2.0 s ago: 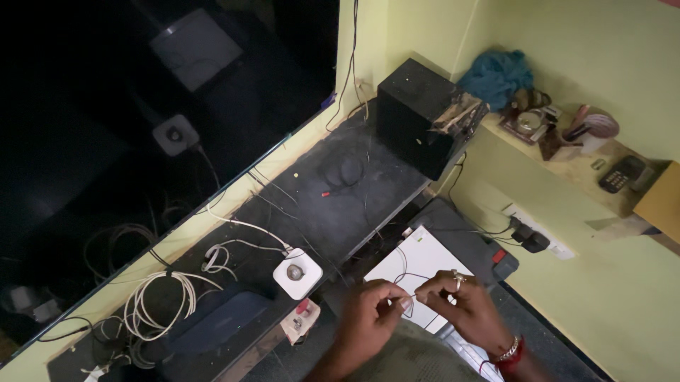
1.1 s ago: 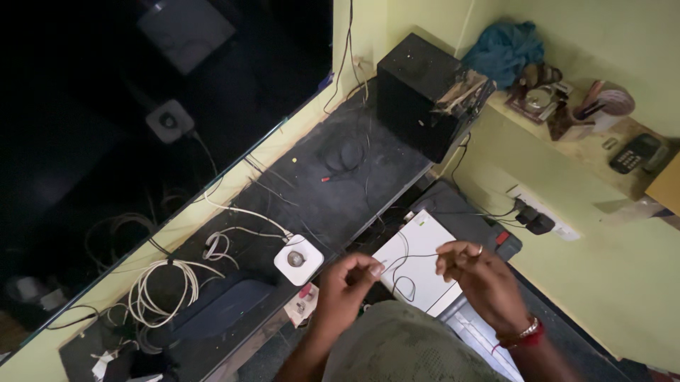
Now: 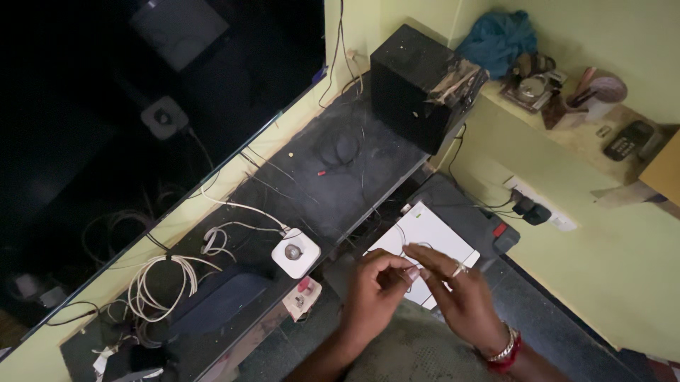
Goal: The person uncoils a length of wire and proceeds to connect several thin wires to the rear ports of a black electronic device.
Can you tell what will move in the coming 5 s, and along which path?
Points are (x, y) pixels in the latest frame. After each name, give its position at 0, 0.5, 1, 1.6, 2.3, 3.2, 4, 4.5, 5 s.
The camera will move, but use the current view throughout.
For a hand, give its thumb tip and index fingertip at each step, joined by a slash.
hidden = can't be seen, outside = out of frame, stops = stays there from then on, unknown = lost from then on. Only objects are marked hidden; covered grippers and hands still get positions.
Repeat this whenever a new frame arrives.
thin black wire: (415, 270) (415, 282) (404, 276) (422, 288) (408, 296) (414, 311) (419, 278) (413, 273) (389, 269)
left hand: (417, 272)/(412, 270) (412, 291)/(406, 290) (387, 275)/(384, 274) (420, 296)/(417, 293) (381, 304)/(376, 299) (406, 322)/(401, 313) (414, 279)/(414, 266) (409, 265)/(412, 262) (391, 258)/(393, 260)
right hand: (424, 272)/(414, 250) (429, 289)/(425, 283) (448, 274)/(442, 270) (438, 297)/(432, 289) (459, 296)/(453, 292) (430, 318)/(427, 315) (435, 277)/(431, 273) (416, 274)/(420, 272) (392, 277)/(396, 274)

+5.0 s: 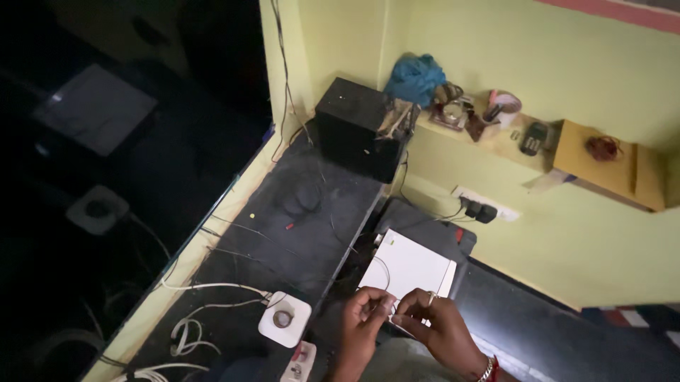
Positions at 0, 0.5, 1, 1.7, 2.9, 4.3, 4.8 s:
thin black wire: (392, 312) (398, 306) (380, 298) (373, 297) (373, 291) (378, 295) (375, 299)
black subwoofer box: (363, 127) (363, 127) (363, 127) (359, 130) (360, 162) (348, 149) (349, 148)
left hand: (390, 301)/(392, 302) (395, 292)/(395, 295) (357, 291)/(361, 293) (334, 308)/(334, 303) (343, 290)/(346, 292) (340, 292)/(343, 291) (336, 298)/(336, 298)
right hand: (398, 320)/(401, 316) (401, 304)/(407, 299) (400, 191)/(405, 172) (337, 142)/(354, 89) (374, 170)/(334, 136) (369, 140)/(373, 135) (368, 134)/(367, 129)

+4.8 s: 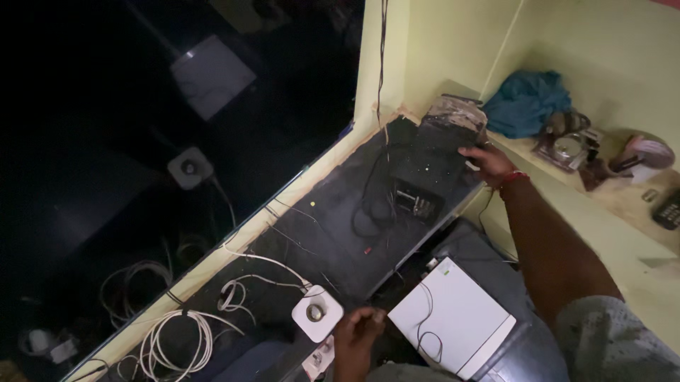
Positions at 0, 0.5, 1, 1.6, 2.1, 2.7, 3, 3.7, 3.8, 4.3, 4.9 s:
thin black wire: (420, 330) (414, 328) (414, 330) (411, 337) (413, 343) (424, 341) (417, 339) (424, 335) (416, 333) (415, 307) (428, 331)
left hand: (378, 314)/(379, 314) (376, 325)/(375, 324) (363, 347)/(360, 346) (354, 351)/(354, 350) (393, 328)/(395, 323) (404, 322)/(414, 319) (391, 310)/(396, 310) (404, 339)/(404, 334) (403, 333)/(406, 330) (410, 310)/(410, 307) (424, 273)/(422, 267)
right hand: (462, 150)/(463, 142) (409, 233)/(414, 232) (373, 220)/(385, 221) (356, 240)/(355, 243) (408, 326)/(398, 324) (442, 321)/(438, 323) (452, 318)/(445, 315) (435, 338)/(431, 336) (424, 334)/(419, 330) (410, 323)/(406, 321) (440, 298)/(435, 298)

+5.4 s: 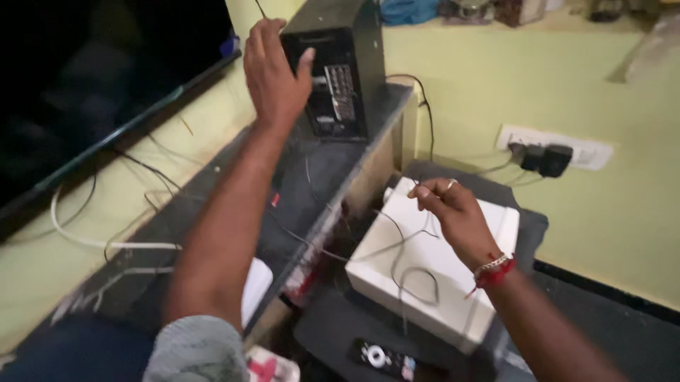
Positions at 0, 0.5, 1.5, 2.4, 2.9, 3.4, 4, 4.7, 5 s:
thin black wire: (404, 240) (395, 247) (374, 230) (393, 238) (397, 242) (401, 242) (400, 240) (395, 243) (393, 243)
black subwoofer box: (338, 66) (316, 98) hidden (355, 48) (355, 51) (359, 52) (361, 53) stops
left hand: (312, 52)/(283, 29) (338, 60)/(318, 34) unknown
right hand: (420, 192)/(414, 202) (389, 182)/(383, 190) (387, 123)/(385, 132) (407, 121)/(401, 127) (402, 126)/(397, 130) (397, 127)/(394, 129) (402, 125)/(398, 127) (395, 126)/(389, 127) (394, 124)/(388, 128)

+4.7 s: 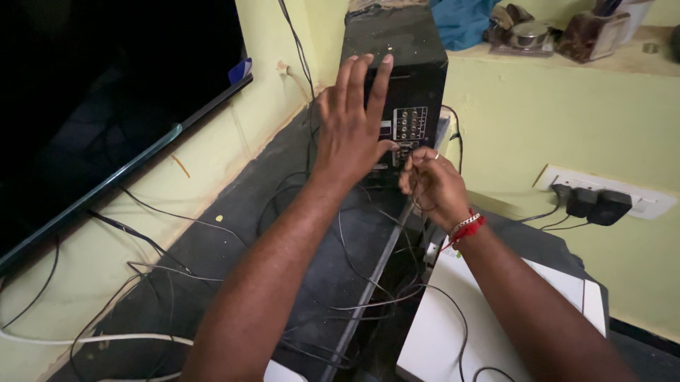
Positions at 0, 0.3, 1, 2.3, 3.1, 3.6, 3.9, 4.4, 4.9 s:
thin black wire: (421, 286) (419, 286) (414, 286) (416, 284) (411, 274) stops
black subwoofer box: (395, 89) (395, 91) (395, 92) (388, 85) (381, 78) (384, 70) (385, 72) stops
left hand: (397, 147)/(386, 63) (397, 148)/(386, 62) (399, 153)/(384, 64) (395, 130)/(383, 54) (397, 157)/(398, 157) (392, 154)/(396, 158) (394, 159)/(397, 161) stops
right hand: (421, 160)/(415, 160) (421, 157)/(414, 162) (422, 156)/(413, 159) (422, 155)/(424, 153) (405, 165)/(408, 171) (416, 141)/(437, 113) (413, 142)/(433, 108) (417, 143)/(431, 114) (416, 143)/(431, 120)

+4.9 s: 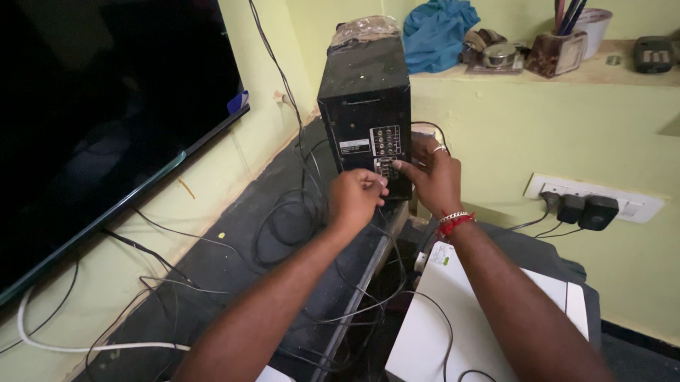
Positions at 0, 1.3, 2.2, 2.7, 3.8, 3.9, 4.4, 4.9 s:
thin black wire: (401, 289) (399, 291) (396, 294) (396, 293) (393, 296) (394, 296) (394, 295) (388, 297)
left hand: (381, 179)/(385, 182) (387, 167)/(388, 176) (364, 201)/(355, 203) (382, 218)/(382, 212) (379, 189)/(378, 188) (376, 189)/(376, 187) (370, 182)/(375, 180) (367, 185)/(372, 181)
right hand: (397, 165)/(410, 143) (395, 167)/(408, 146) (397, 166)/(405, 148) (393, 181)/(409, 188) (391, 183)/(390, 183) (391, 189)/(388, 190) (377, 212)/(371, 222) (379, 219)/(369, 221)

